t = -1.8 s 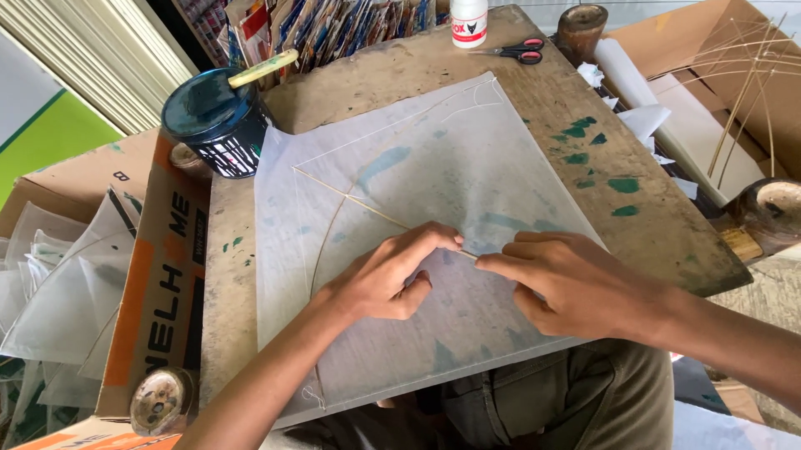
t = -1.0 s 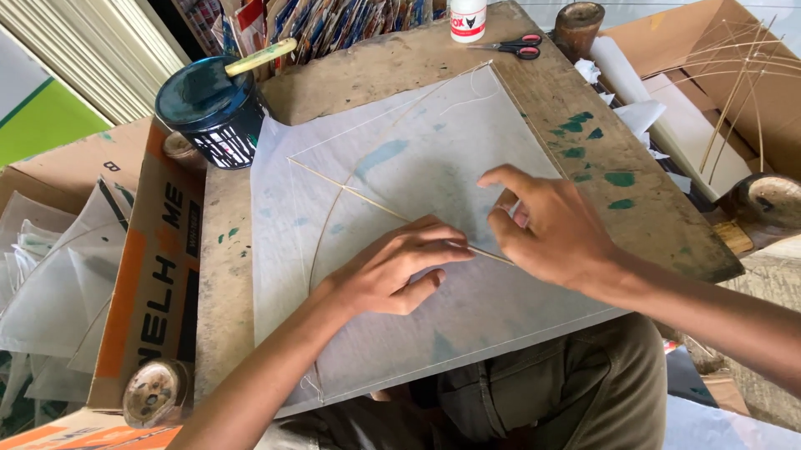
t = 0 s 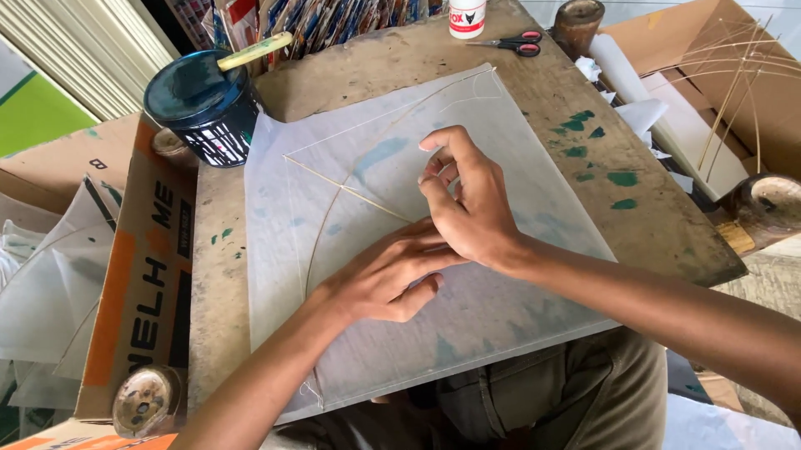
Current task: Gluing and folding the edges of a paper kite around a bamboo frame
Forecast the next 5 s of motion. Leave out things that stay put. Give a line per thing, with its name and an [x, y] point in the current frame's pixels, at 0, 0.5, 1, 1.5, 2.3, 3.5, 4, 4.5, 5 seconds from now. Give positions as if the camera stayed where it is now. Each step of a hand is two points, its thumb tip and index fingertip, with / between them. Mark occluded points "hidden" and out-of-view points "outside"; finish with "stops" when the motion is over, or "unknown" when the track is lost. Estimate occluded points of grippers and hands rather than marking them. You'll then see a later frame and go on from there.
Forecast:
bamboo kite frame with string: [399, 216] [405, 215] [416, 218] [418, 217] [416, 215] [405, 212] stops
left hand: [440, 274]/[480, 264] [426, 262]/[471, 252] [382, 228]/[420, 217] [365, 212]/[396, 201] [363, 214]/[371, 201] [363, 193]/[346, 190] [365, 194]/[328, 177] stops
right hand: [431, 181]/[422, 147] [446, 184]/[439, 150] [448, 218]/[429, 177] [445, 235]/[408, 196] [434, 239]/[398, 208] [411, 272]/[375, 227] [417, 275]/[379, 221] [413, 275]/[380, 221] [410, 281]/[379, 217]

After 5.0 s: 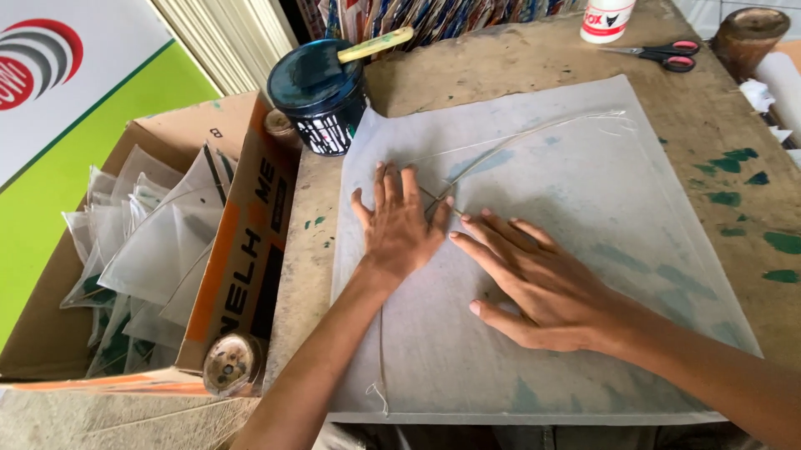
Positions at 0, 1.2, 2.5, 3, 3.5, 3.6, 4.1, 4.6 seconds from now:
bamboo kite frame with string: [488, 233] [495, 233] [497, 234] [495, 242] [497, 242] [496, 240] [498, 244] [501, 247]
right hand: [482, 306]/[460, 235] [483, 309]/[463, 235] [495, 292]/[473, 226] [522, 264]/[497, 207] [598, 271]/[554, 214] [608, 276]/[558, 221] [614, 312]/[554, 253] [612, 316]/[545, 259]

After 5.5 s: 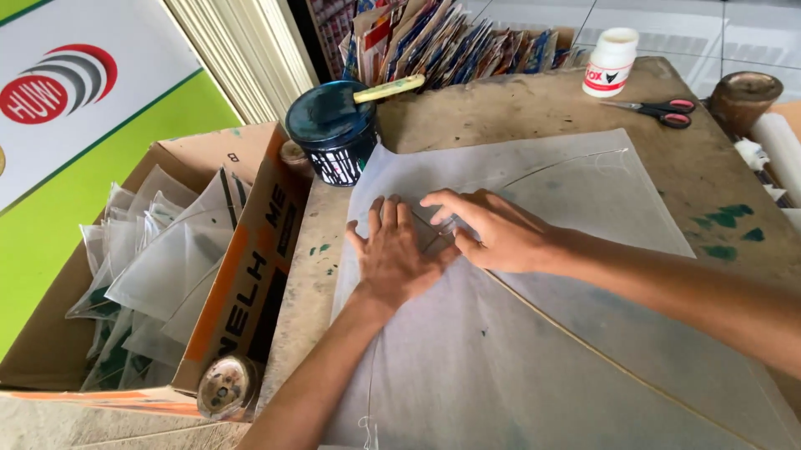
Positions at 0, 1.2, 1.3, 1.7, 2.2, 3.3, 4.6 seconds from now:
translucent white kite paper sheet: [516, 290] [516, 290] [516, 290] [516, 290] [516, 290] [516, 290] [497, 292]
left hand: [456, 245]/[411, 212] [462, 245]/[409, 207] [460, 247]/[408, 208] [467, 247]/[407, 205] [470, 245]/[411, 205] [486, 219]/[444, 179] [560, 177]/[573, 142]
right hand: [464, 234]/[425, 203] [489, 269]/[474, 246] [490, 275]/[475, 257] [509, 287]/[497, 266] [513, 290]/[487, 267] [533, 267]/[522, 231] [599, 138]/[593, 107]

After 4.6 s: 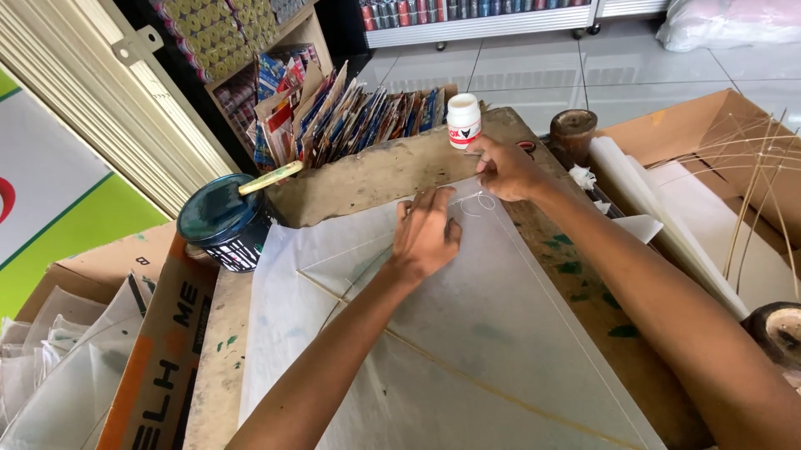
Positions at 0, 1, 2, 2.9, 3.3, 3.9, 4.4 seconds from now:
left hand: [449, 225]/[452, 192] [453, 219]/[464, 191] [451, 218]/[464, 198] [458, 222]/[467, 202] stops
right hand: [480, 181]/[468, 155] [480, 171]/[471, 136] stops

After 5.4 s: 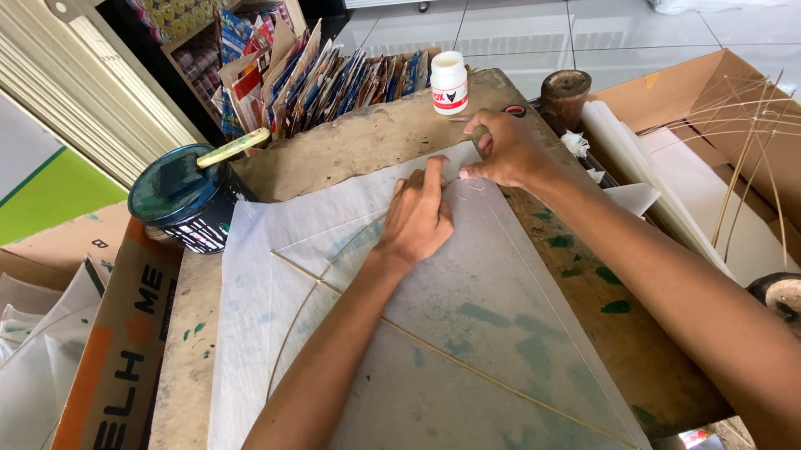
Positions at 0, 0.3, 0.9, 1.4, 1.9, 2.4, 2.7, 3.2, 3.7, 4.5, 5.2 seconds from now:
left hand: [438, 202]/[446, 162] [436, 200]/[442, 165] [435, 202]/[443, 171] [435, 203]/[441, 173] [430, 202]/[441, 176] [433, 204]/[441, 176] [434, 206]/[445, 175] [436, 209]/[446, 179] stops
right hand: [465, 176]/[466, 135] [456, 178]/[457, 138] [465, 170]/[437, 127] [466, 175]/[434, 125] [461, 172]/[434, 122] [463, 172]/[433, 129] [473, 184]/[429, 131] [485, 189]/[436, 144] [493, 190]/[450, 158] [484, 195]/[445, 150] [481, 197]/[440, 153]

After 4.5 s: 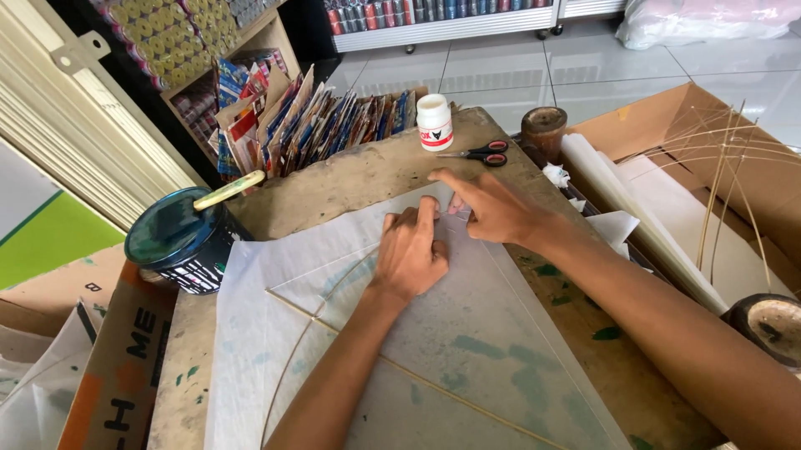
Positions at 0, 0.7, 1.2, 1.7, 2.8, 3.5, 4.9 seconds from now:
left hand: [433, 242]/[436, 213] [432, 242]/[434, 212] [415, 239]/[420, 206] [382, 280]/[389, 242] [340, 314]/[327, 266] [340, 320]/[328, 258] [334, 322]/[288, 273]
right hand: [474, 221]/[434, 179] [471, 223]/[430, 182] [461, 220]/[425, 187] [459, 227]/[418, 191] [451, 223]/[412, 207] [449, 225]/[408, 206] [376, 280]/[337, 260]

